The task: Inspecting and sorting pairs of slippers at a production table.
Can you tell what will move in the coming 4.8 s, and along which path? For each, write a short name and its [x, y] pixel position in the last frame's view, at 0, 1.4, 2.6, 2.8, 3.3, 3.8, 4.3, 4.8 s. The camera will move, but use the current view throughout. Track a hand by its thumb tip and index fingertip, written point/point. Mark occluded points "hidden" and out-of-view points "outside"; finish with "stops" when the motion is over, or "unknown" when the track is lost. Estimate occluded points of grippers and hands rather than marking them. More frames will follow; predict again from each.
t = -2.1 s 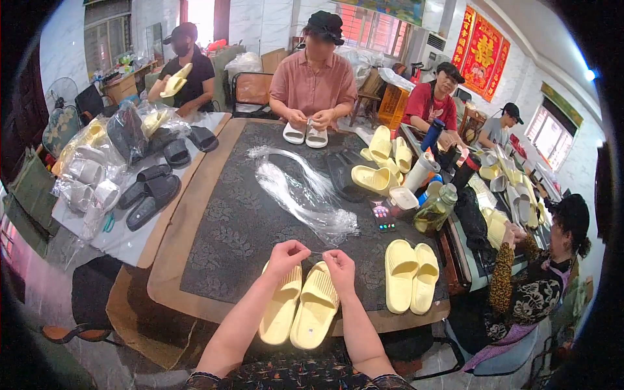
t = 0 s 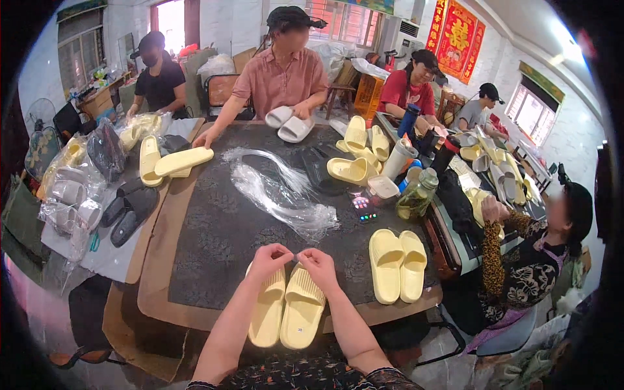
yellow slipper: [268, 307] [268, 307] [268, 307] [268, 307] [268, 307] [266, 300] [337, 279] [390, 251]
yellow slipper: [303, 305] [303, 305] [303, 305] [303, 305] [303, 305] [304, 287] [364, 241] [416, 236]
left hand: [290, 254]/[288, 254] [286, 252]/[284, 251] [287, 248]/[286, 248] [283, 246]/[282, 247] [268, 238]/[268, 240] [266, 240]/[267, 241] [239, 253]/[240, 251] [249, 257]/[248, 255]
right hand: [301, 256]/[301, 256] [303, 254]/[302, 254] [307, 253]/[307, 254] [304, 255]/[305, 253] [285, 296]/[291, 294] [280, 293]/[292, 293] [364, 271]/[367, 262] [407, 236]/[414, 231]

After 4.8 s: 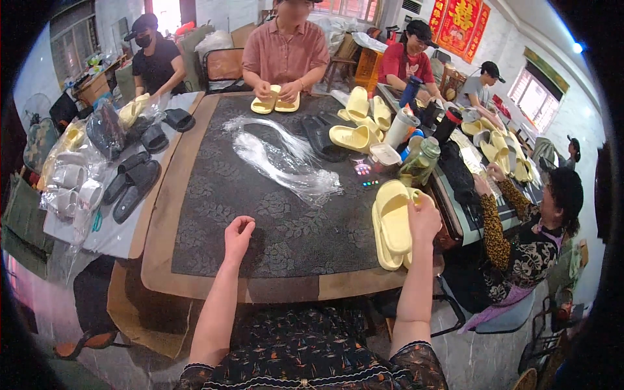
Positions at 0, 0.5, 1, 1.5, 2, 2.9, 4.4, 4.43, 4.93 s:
yellow slipper: [394, 216] [372, 212] stops
black slipper: [137, 189] [137, 189] [140, 184] [167, 183] [282, 255] [292, 252] [295, 263] stops
black slipper: [123, 176] [123, 176] [124, 174] [138, 178] [210, 219] [251, 259] [260, 273] stops
left hand: [252, 223]/[251, 221] [212, 212]/[210, 207] [160, 190]/[151, 187] [167, 198]/[169, 199] [250, 244]/[254, 227] [239, 261]/[225, 253] [273, 205]/[271, 205] [274, 205]/[272, 206] [279, 209]/[277, 208]
right hand: [411, 201]/[418, 196] [286, 250]/[288, 248] [285, 252]/[287, 250] [284, 253]/[286, 250] [307, 232]/[309, 226] [301, 241]/[310, 228] [284, 211]/[285, 207] stops

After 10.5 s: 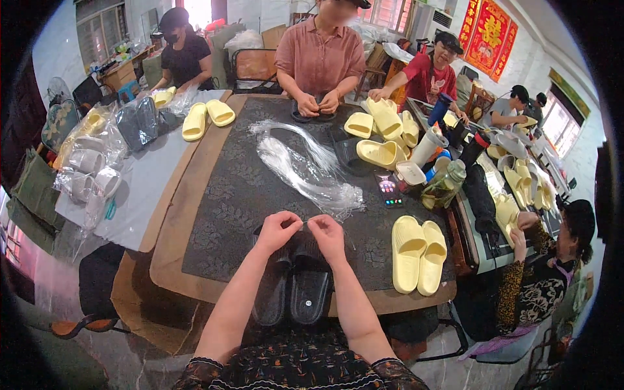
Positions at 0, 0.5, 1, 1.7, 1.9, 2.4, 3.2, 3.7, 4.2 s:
thin clear plastic tie: [305, 222] [309, 219] [309, 220] [308, 219] [309, 221] [308, 219] [314, 219] [314, 225] [318, 225]
left hand: [300, 224]/[298, 223] [300, 213]/[297, 206] outside unknown

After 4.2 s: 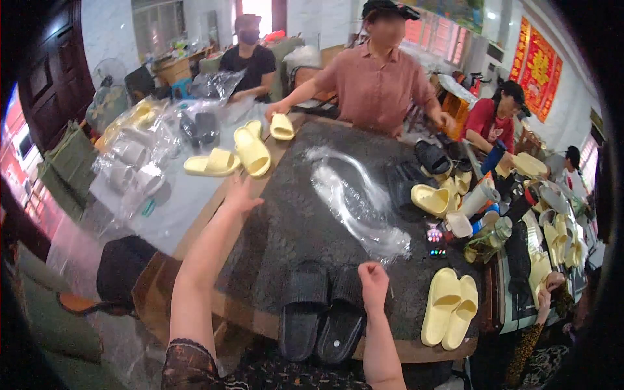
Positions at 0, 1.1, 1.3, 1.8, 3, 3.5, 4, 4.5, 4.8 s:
black slipper: [342, 315] [342, 315] [342, 315] [344, 311] [483, 288] [481, 302] stops
black slipper: [302, 311] [302, 311] [302, 311] [303, 314] [450, 293] [442, 301] stops
yellow slipper: [252, 151] [256, 189] [255, 211] [286, 265] [309, 297] [320, 307] [318, 304] [311, 298] [298, 314]
yellow slipper: [212, 164] [214, 184] [210, 204] [251, 312] [289, 334] [290, 344] [293, 346] [292, 344] [345, 338]
left hand: [256, 203]/[246, 176] [252, 207]/[239, 192] [249, 227]/[236, 215] [269, 262]/[273, 255] [305, 315]/[297, 301] [310, 314]/[302, 295] [298, 311]/[290, 290] [291, 304]/[282, 279] [276, 310]/[268, 295]
right hand: [358, 266]/[358, 268] [352, 275]/[352, 275] [352, 267]/[355, 266] [321, 308]/[336, 305] [467, 294]/[482, 286] [286, 361]/[297, 337] [302, 335]/[315, 317] [280, 349]/[287, 330] [338, 324]/[345, 308]

